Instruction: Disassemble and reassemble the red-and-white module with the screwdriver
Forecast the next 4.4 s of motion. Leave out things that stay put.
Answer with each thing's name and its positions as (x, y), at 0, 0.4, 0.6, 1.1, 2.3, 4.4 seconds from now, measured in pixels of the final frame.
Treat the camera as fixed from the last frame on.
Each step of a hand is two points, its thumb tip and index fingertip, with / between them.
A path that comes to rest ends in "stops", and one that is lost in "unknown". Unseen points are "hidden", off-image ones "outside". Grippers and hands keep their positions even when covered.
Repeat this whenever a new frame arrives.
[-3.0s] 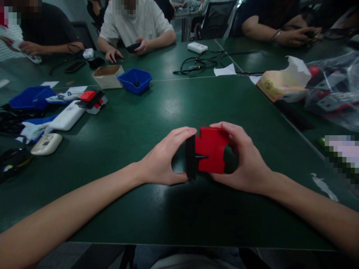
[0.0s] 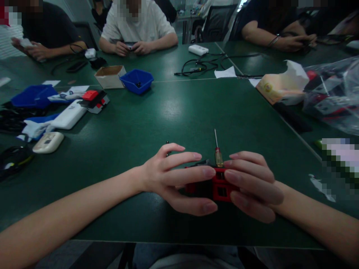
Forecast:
red module: (219, 185) (216, 177) (214, 169) (208, 172) (209, 159) (201, 160)
black mounting frame: (204, 188) (203, 179) (201, 167) (195, 170) (198, 157) (193, 144)
left hand: (199, 204)/(213, 204) (198, 195)/(212, 194) (195, 180)/(209, 176) (200, 187)/(207, 141) (197, 184)/(203, 133) (196, 164)/(200, 140)

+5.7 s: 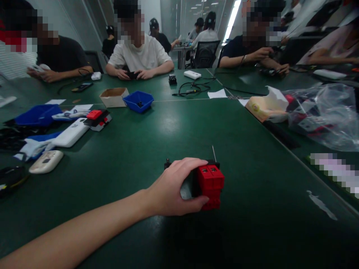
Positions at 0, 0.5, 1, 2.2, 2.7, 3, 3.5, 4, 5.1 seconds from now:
red module: (210, 185) (210, 186) (223, 204) (188, 159) (189, 161) (191, 162) (190, 162) (190, 162) (186, 158)
black mounting frame: (202, 170) (200, 172) (212, 190) (178, 155) (178, 155) (178, 156) (178, 155) (178, 155) (175, 153)
small black screw clip: (167, 164) (167, 164) (167, 164) (214, 148) (193, 175) (192, 176) (191, 176) (192, 175) (193, 169)
left hand: (204, 202)/(209, 165) (200, 203)/(210, 164) (215, 225)/(220, 185) (202, 179)/(190, 151) (202, 183)/(188, 146) (202, 186)/(188, 147) (203, 182)/(188, 147) (203, 184)/(189, 147) (198, 174)/(186, 148)

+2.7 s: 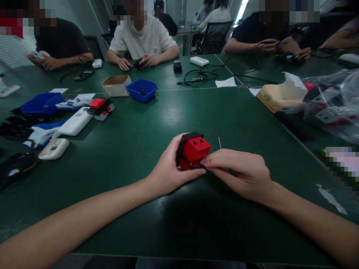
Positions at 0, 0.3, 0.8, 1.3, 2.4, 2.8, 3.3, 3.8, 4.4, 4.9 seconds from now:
red module: (195, 151) (196, 152) (195, 151) (196, 151) (192, 148) (192, 148) (191, 149) (192, 152) (183, 145) (182, 144)
black mounting frame: (183, 145) (183, 145) (183, 145) (183, 145) (180, 143) (181, 142) (180, 143) (181, 146) (172, 139) (170, 140)
small screwdriver: (220, 144) (220, 144) (220, 144) (220, 144) (220, 144) (220, 144) (220, 144) (220, 144) (217, 143) (217, 160)
small black screw clip: (199, 164) (197, 166) (197, 165) (197, 165) (198, 159) (198, 159) (199, 156) (195, 158) (187, 143) (186, 144)
left hand: (207, 173)/(193, 136) (207, 175)/(193, 136) (208, 172)/(194, 137) (208, 173)/(195, 136) (204, 163)/(191, 138) (202, 164)/(191, 138) (201, 158)/(192, 140) (202, 160)/(193, 143) (194, 145)/(184, 137) (192, 145)/(182, 137)
right hand: (212, 166)/(204, 170) (209, 169)/(201, 172) (209, 167)/(201, 171) (209, 167)/(201, 170) (205, 159)/(202, 160) (205, 160)/(202, 162) (204, 159)/(201, 156) (205, 163)/(201, 159) (225, 149)/(219, 149) (245, 188)/(225, 180)

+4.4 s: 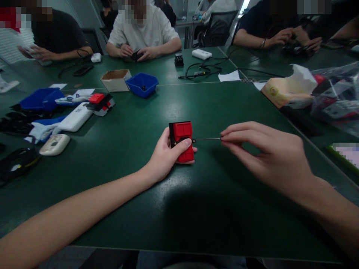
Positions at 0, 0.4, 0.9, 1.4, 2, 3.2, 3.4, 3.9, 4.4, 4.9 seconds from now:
small screwdriver: (219, 138) (219, 156) (223, 154) (224, 157) (226, 160) (230, 163) (230, 165) (230, 164) (227, 175) (218, 173)
small black screw clip: (187, 139) (186, 140) (187, 140) (188, 141) (188, 142) (191, 144) (191, 144) (191, 144) (192, 146) (192, 148)
left hand: (195, 140)/(184, 132) (193, 140)/(183, 132) (194, 141)/(184, 132) (194, 142)/(184, 133) (195, 143)/(186, 133) (198, 147)/(189, 133) (198, 147)/(189, 133) (199, 147)/(189, 133) (201, 149)/(189, 132) (200, 150)/(190, 132)
right hand: (227, 144)/(221, 145) (248, 184)/(227, 176) (244, 179)/(230, 165) unknown

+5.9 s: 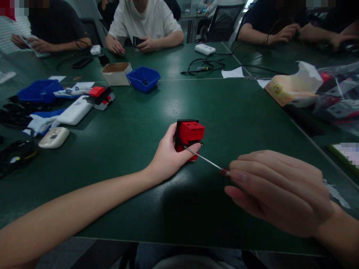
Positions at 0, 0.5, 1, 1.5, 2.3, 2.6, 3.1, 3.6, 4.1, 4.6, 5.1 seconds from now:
red module: (192, 138) (192, 139) (192, 139) (192, 138) (173, 116) (114, 104) (82, 108) (89, 114) stops
black mounting frame: (178, 133) (178, 133) (178, 133) (179, 133) (162, 111) (105, 108) (77, 112) (83, 114) (82, 116) stops
small screwdriver: (220, 169) (220, 171) (220, 170) (220, 173) (215, 146) (207, 150) (206, 150) (205, 152) (208, 147) (225, 120) (206, 144)
small black screw clip: (194, 143) (194, 143) (194, 143) (194, 144) (171, 129) hidden hidden hidden hidden hidden hidden
black mounting frame: (103, 96) (103, 96) (103, 96) (103, 96) (103, 96) (103, 96) (103, 96) (103, 96) (107, 93) (159, 114) (197, 145)
left hand: (203, 146)/(192, 127) (202, 146)/(192, 128) (201, 146)/(192, 128) (202, 147)/(192, 130) (178, 132)/(169, 110) (115, 122)/(107, 99) (95, 118)/(73, 108) (101, 116)/(76, 110) (121, 96)/(98, 88) (162, 120)/(152, 104) (195, 175)/(202, 151)
right hand: (230, 179)/(222, 183) (228, 180)/(221, 184) (228, 182)/(220, 182) (226, 186)/(219, 185) (222, 150)/(216, 149) (214, 152)/(208, 153) (211, 153)/(207, 155) (212, 154)/(206, 155) (212, 150)/(208, 151) (223, 130)/(212, 125) (203, 148)/(202, 149)

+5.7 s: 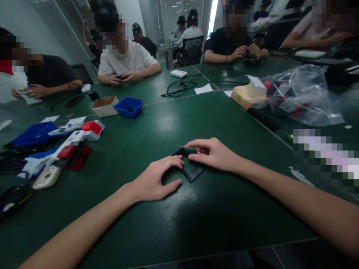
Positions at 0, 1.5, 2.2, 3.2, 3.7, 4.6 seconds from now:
small screwdriver: (193, 149) (202, 149) (203, 147) (203, 144) (200, 147) (199, 149)
black mounting frame: (188, 165) (188, 165) (188, 165) (188, 165) (188, 165) (199, 164)
red-and-white module: (93, 129) (168, 153) (179, 161) (179, 161) (179, 161) (180, 170)
small black screw clip: hidden (102, 133) (102, 133) (161, 163) hidden hidden
left hand: (181, 182)/(184, 171) (172, 160)/(168, 147) (156, 138)/(152, 127) (159, 155)/(158, 155) (168, 163)/(167, 152) (184, 187)/(180, 152)
right hand: (188, 157)/(186, 152) (196, 153)/(202, 161) (199, 151)/(204, 162) (200, 148)/(202, 157) (203, 147)/(199, 143) (203, 154)/(197, 153)

